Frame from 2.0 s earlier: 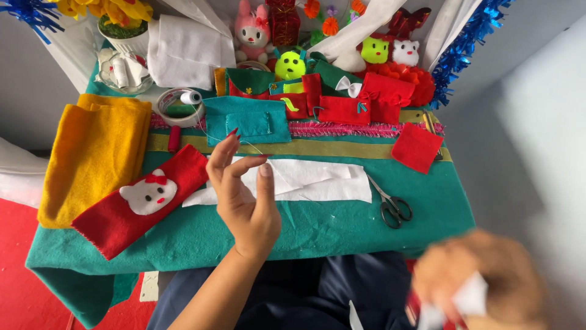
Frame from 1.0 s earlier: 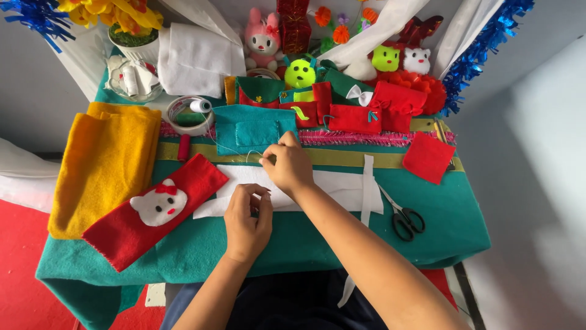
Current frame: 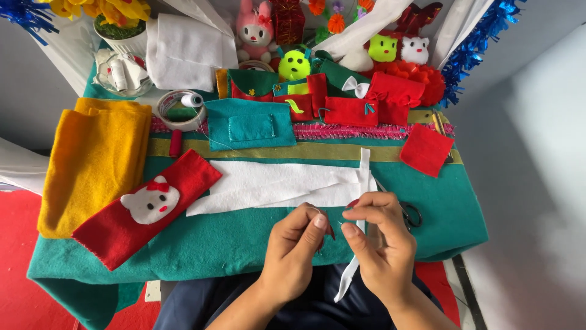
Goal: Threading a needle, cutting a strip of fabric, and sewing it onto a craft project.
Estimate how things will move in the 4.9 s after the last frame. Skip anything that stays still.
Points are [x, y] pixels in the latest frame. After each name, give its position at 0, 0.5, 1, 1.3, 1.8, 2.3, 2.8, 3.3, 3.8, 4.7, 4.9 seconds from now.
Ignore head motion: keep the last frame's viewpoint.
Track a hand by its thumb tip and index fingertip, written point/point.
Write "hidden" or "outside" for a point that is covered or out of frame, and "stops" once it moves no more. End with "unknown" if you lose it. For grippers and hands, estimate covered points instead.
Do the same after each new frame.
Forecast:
white sewing thread: [316, 209] [327, 221] [324, 230] [326, 230] [323, 229] [316, 232] [311, 230] [318, 229] [316, 229] [321, 229] [322, 231]
left hand: [322, 218]/[326, 238] [333, 229]/[354, 243] [333, 245]/[321, 256] [336, 243]/[318, 255] [325, 243]/[312, 253] [316, 241]/[305, 253] [313, 234]/[298, 254] [320, 234]/[305, 254] [318, 237]/[306, 256] [331, 236]/[315, 268] [332, 239]/[314, 269]
right hand: [347, 225]/[345, 218] [345, 232]/[330, 219] [339, 235]/[331, 231] [341, 236]/[335, 235] [339, 236]/[329, 231] [324, 233]/[319, 231] [313, 233]/[313, 227] [324, 229]/[317, 228] [321, 232]/[319, 230] [337, 234]/[323, 232] [339, 235]/[328, 239]

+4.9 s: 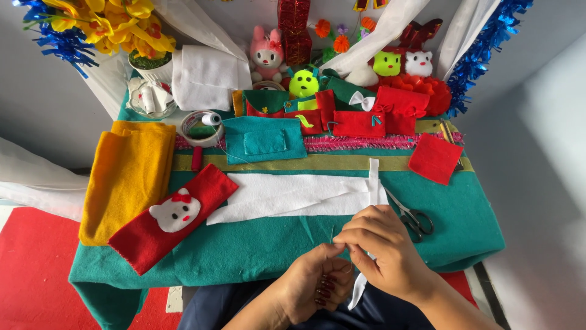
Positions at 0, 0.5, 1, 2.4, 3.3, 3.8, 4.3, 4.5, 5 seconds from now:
white sewing thread: [333, 237] [334, 230] [333, 240] [343, 242] [341, 243] [320, 246] [322, 259] [323, 265] [326, 281]
sewing needle: [332, 231] [329, 236] [317, 238] [284, 232] [294, 232] [300, 233] hidden hidden hidden
left hand: [343, 244]/[327, 274] [339, 246]/[325, 264] [335, 245]/[338, 231] [332, 254]/[336, 248] [330, 256]/[326, 265] [331, 265]/[332, 253] [342, 298]/[362, 294] [344, 301]/[361, 298] [335, 253]/[341, 246]
right hand: [349, 240]/[339, 243] [351, 230]/[342, 222] [345, 238]/[342, 214] [339, 246]/[335, 236] [341, 251]/[336, 234] [334, 254]/[332, 224] [348, 299]/[322, 231] [352, 301]/[321, 233] [340, 262]/[346, 218]

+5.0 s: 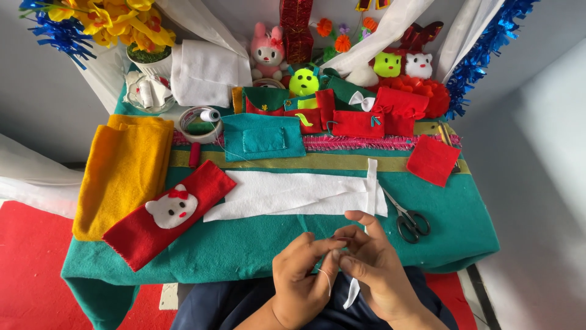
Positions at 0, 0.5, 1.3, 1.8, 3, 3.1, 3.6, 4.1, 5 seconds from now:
white sewing thread: [327, 278] [336, 307] [334, 318] [371, 238] [337, 248] [336, 246] [358, 251] [349, 244] [338, 246]
sewing needle: hidden hidden hidden hidden [284, 248] [287, 238] [310, 239] [340, 242] [336, 244]
left hand: [336, 250]/[343, 242] [359, 294]/[368, 284] [349, 289]/[363, 279] [343, 237]/[353, 240] [336, 257]/[333, 258] [339, 253]/[333, 263] [347, 260]/[356, 253] [335, 244]/[334, 285] [347, 260]/[349, 258]
right hand: [341, 259]/[346, 216] [357, 300]/[377, 304] [368, 306]/[371, 308] [417, 247]/[402, 291] [338, 260]/[333, 243] [340, 257]/[337, 248] [359, 253]/[358, 248] [360, 242]/[358, 239] [357, 256]/[352, 254]

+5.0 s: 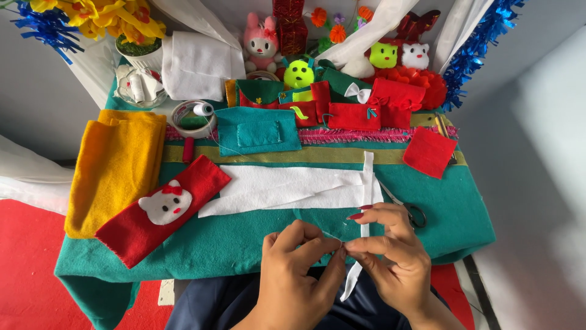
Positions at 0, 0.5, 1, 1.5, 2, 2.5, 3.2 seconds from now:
white sewing thread: [333, 238] [338, 244] [347, 253] [320, 258] [350, 267] [322, 241] [298, 241]
sewing needle: [331, 237] [336, 243] [340, 234] [344, 226] [330, 229] [313, 231] [275, 222]
left hand: [342, 252]/[344, 250] [345, 255]/[343, 257] [329, 246]/[341, 249] [352, 267]/[363, 262] [344, 257]/[357, 250] [304, 220]/[316, 231] [257, 187]/[265, 190]
right hand: [352, 248]/[348, 246] [353, 252]/[356, 241] [357, 248]/[350, 253] [356, 256]/[351, 255] [357, 256]/[338, 239] [332, 252]/[324, 266] [322, 265]/[315, 275]

